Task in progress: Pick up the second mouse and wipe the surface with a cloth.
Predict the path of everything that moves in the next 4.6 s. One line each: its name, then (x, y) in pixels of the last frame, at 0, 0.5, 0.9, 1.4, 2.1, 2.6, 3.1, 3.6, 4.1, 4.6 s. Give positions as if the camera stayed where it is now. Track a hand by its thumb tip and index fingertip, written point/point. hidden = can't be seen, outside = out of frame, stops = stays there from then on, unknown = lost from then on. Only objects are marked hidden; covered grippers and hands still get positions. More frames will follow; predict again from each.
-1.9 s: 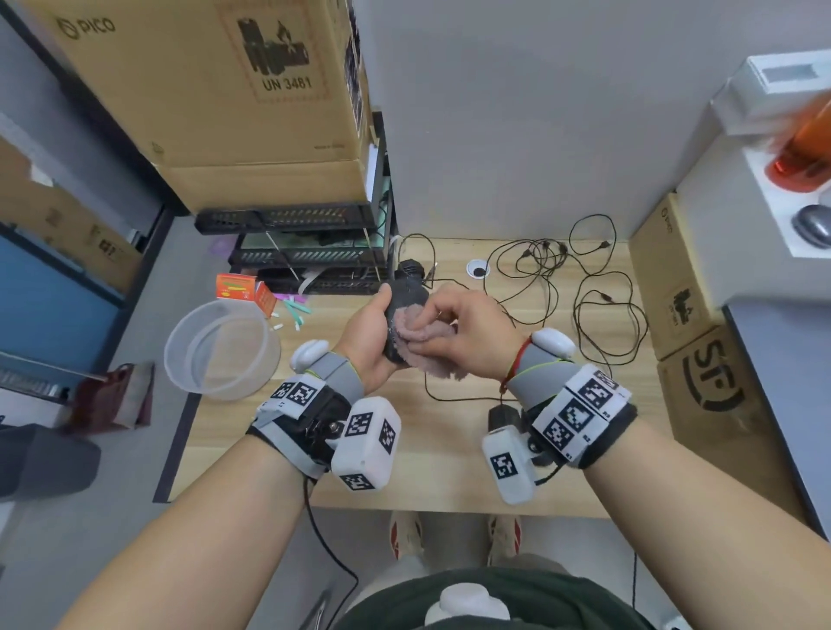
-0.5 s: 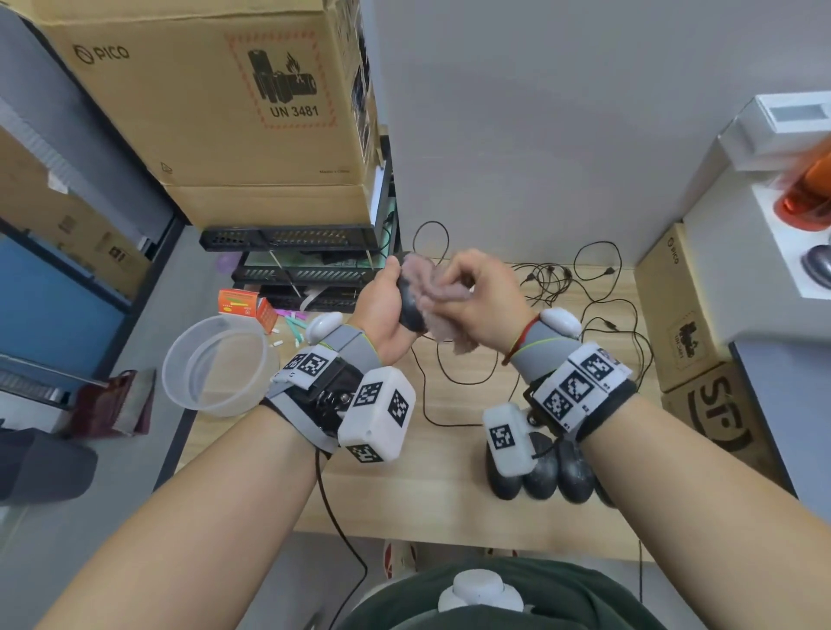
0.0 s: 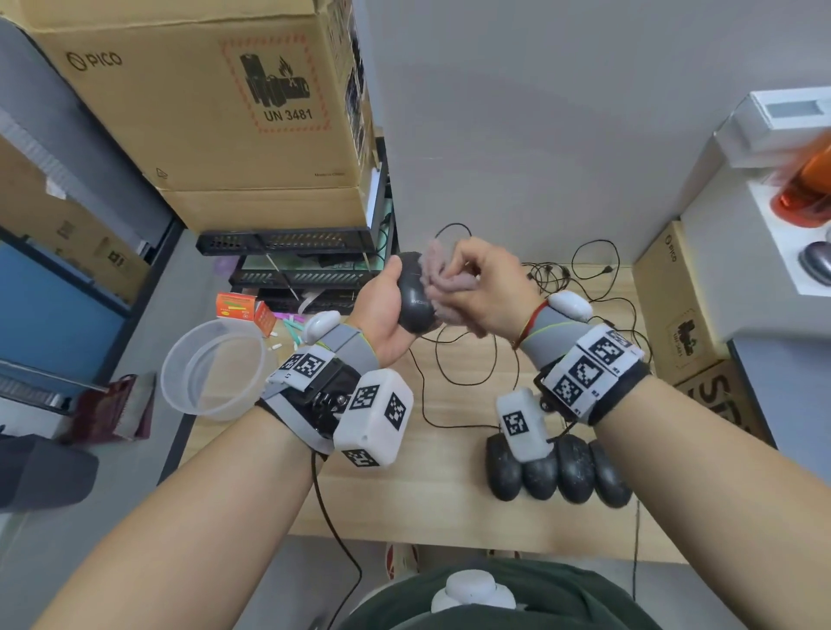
black wired mouse: (414, 294) (410, 291) (412, 294) (417, 299) (417, 277) (424, 260) (421, 272) (428, 280) (429, 302) (403, 304)
small pink cloth: (444, 283) (433, 304) (433, 294) (453, 290) (456, 273) (459, 303) (448, 287) (463, 239) (466, 261) (436, 321)
left hand: (393, 259)/(436, 273) (403, 267)/(431, 283) (418, 265)/(441, 282) (419, 254)/(445, 269) (410, 246)/(442, 256) (414, 247)/(425, 252) (410, 256)/(434, 268) (415, 258)/(432, 267) (407, 238)/(461, 279) (386, 238)/(443, 282)
right hand: (430, 291)/(455, 283) (411, 320)/(435, 302) (416, 307)/(442, 292) (431, 278)/(460, 275) (436, 258)/(464, 266) (437, 283)/(453, 276) (436, 281)/(442, 265) (460, 238)/(473, 236) (465, 245)/(465, 234) (420, 337)/(406, 315)

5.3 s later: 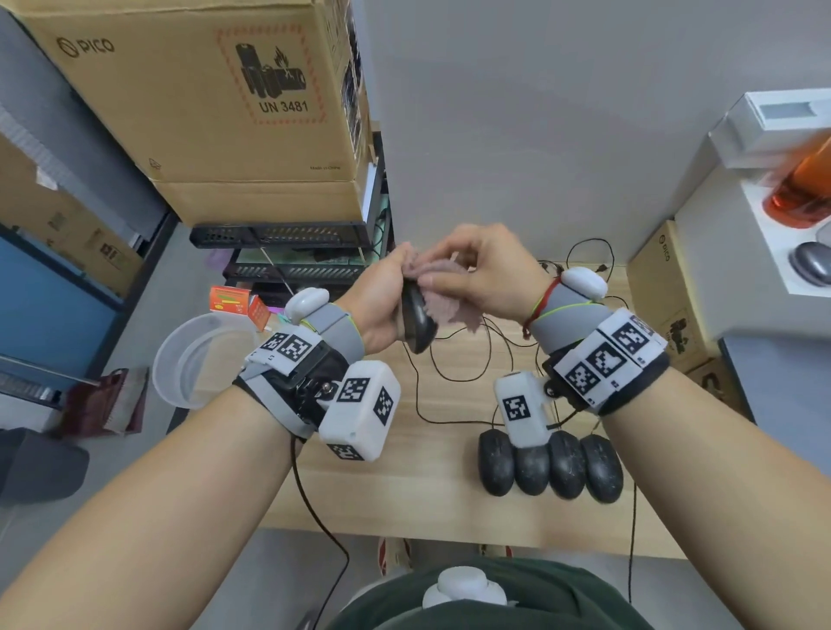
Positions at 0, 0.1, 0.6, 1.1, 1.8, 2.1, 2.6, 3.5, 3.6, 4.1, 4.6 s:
black wired mouse: (415, 314) (416, 312) (396, 252) (381, 237) (399, 304) (391, 290) (402, 287) (398, 282) (396, 272) (394, 291) (406, 300)
small pink cloth: (444, 294) (438, 294) (432, 308) (443, 287) (427, 276) (417, 330) (432, 307) (424, 278) (411, 317) (420, 308) (432, 257)
left hand: (410, 250)/(444, 277) (411, 248)/(448, 275) (374, 197)/(403, 223) (385, 217)/(390, 217) (373, 217)/(440, 270) (380, 236)/(405, 267) (384, 219)/(419, 258) (373, 209)/(420, 248) (373, 210)/(419, 252) (375, 220)/(420, 260) (388, 218)/(443, 263)
right hand: (419, 284)/(414, 267) (414, 285)/(411, 268) (414, 309)/(416, 289) (432, 272)/(439, 265) (407, 281)/(409, 270) (396, 332)/(390, 322) (393, 299)/(400, 297) (412, 288)/(420, 279) (396, 335)/(398, 323) (403, 313)/(407, 305) (408, 243)/(416, 241)

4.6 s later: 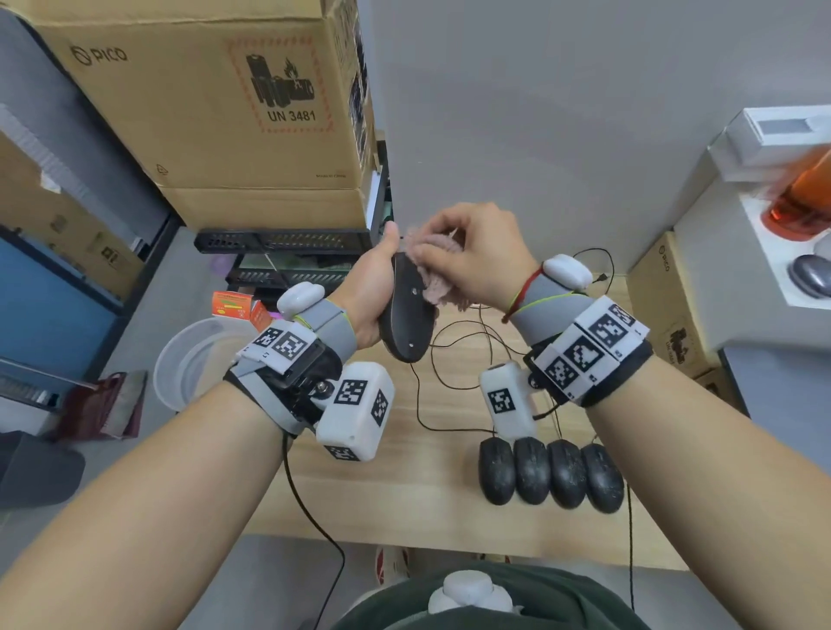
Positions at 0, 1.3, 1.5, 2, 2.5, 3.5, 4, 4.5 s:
black wired mouse: (409, 307) (392, 284) (389, 285) (392, 288) (376, 286) (395, 291) (394, 288) (396, 281)
small pink cloth: (436, 264) (426, 317) (421, 317) (427, 323) (396, 275) (421, 284) (424, 297) (430, 292)
left hand: (393, 225)/(446, 270) (369, 209)/(416, 253) (368, 210)/(417, 254) (371, 218)/(416, 257) (356, 213)/(417, 246) (375, 218)/(431, 260) (368, 212)/(428, 261) (369, 204)/(425, 241)
right hand: (413, 250)/(421, 248) (414, 323)/(408, 318) (415, 323)/(406, 327) (401, 314)/(403, 308) (413, 295)/(409, 269) (422, 297)/(443, 278) (420, 323)/(445, 295) (428, 292)/(435, 285)

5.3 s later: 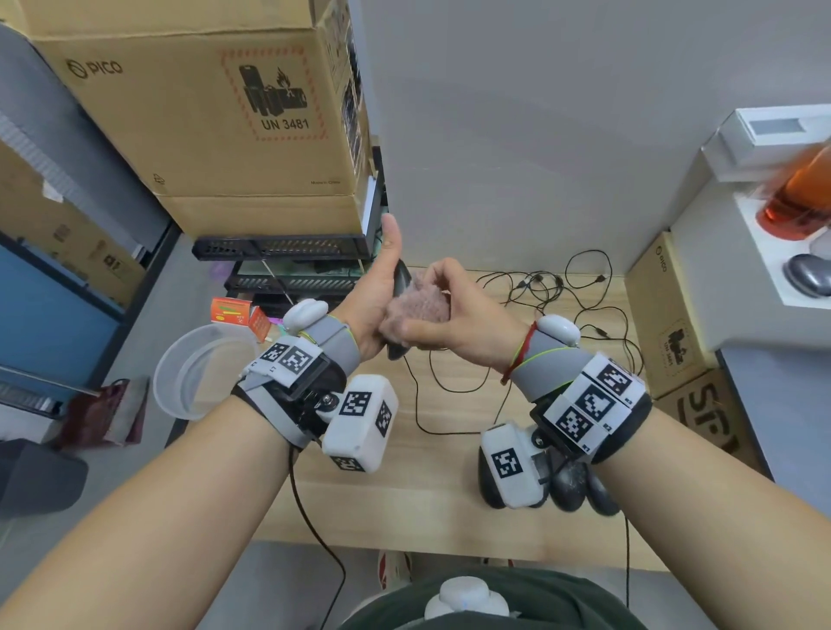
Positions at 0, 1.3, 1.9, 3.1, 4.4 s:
black wired mouse: (399, 296) (387, 345) (324, 355) (393, 358) (394, 341)
small pink cloth: (418, 308) (446, 295) (580, 239) (471, 279) (449, 278)
left hand: (407, 216)/(454, 293) (459, 315)/(436, 322) (384, 301)/(369, 326) (444, 320)/(436, 326) (433, 293)/(439, 294)
right hand: (391, 327)/(424, 290) (439, 289)/(426, 285) (586, 232)/(588, 229) (465, 269)/(463, 282) (446, 265)/(437, 275)

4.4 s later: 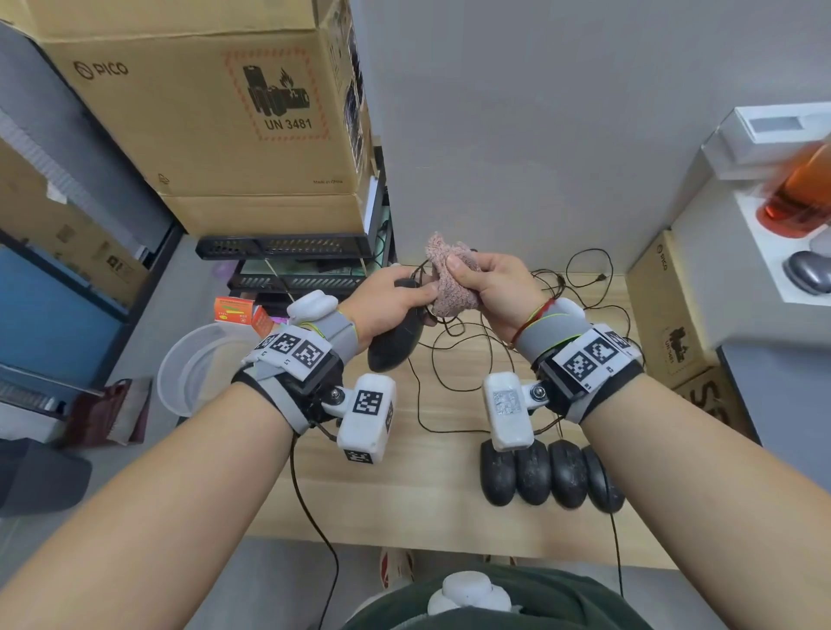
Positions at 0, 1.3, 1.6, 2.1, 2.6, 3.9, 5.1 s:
black wired mouse: (396, 338) (350, 343) (331, 341) (404, 331) (398, 350) (408, 337) (398, 354)
small pink cloth: (451, 275) (549, 246) (597, 237) (473, 277) (472, 281) (473, 297) (499, 256)
left hand: (435, 290)/(440, 292) (392, 283)/(389, 310) (363, 285)/(363, 308) (445, 274)/(444, 295) (452, 308)/(446, 320) (455, 261)/(452, 288) (454, 305)/(444, 317)
right hand: (448, 263)/(439, 273) (553, 241)/(554, 232) (608, 223)/(602, 226) (465, 261)/(458, 259) (469, 263)/(462, 261) (463, 273)/(458, 279) (494, 248)/(494, 245)

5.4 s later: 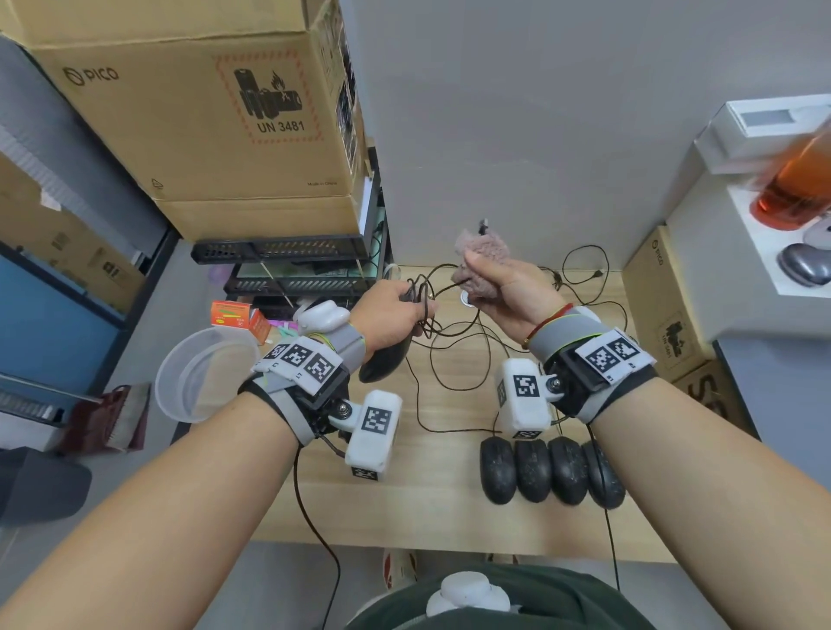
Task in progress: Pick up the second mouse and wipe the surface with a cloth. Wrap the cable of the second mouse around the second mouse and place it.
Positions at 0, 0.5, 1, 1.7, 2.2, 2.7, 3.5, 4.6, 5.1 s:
black wired mouse: (387, 355) (383, 356) (336, 369) (349, 387) (373, 302) (369, 287) (380, 256) (368, 245) (407, 286)
small pink cloth: (479, 261) (486, 255) (470, 372) (417, 490) stops
left hand: (436, 305)/(430, 314) (443, 305)/(422, 320) (378, 319)/(375, 328) (408, 335)/(390, 354) (414, 217)/(416, 260) (396, 198)/(398, 237) (366, 162)/(374, 230) (385, 241)/(376, 234) (412, 281)/(411, 278)
right hand: (465, 254)/(464, 259) (471, 246)/(475, 241) (461, 369)/(468, 379) (440, 330)/(439, 331) (414, 261)/(404, 270) (439, 272)/(432, 254) (381, 278)/(389, 264) (439, 264)/(446, 287) (432, 241)/(441, 252)

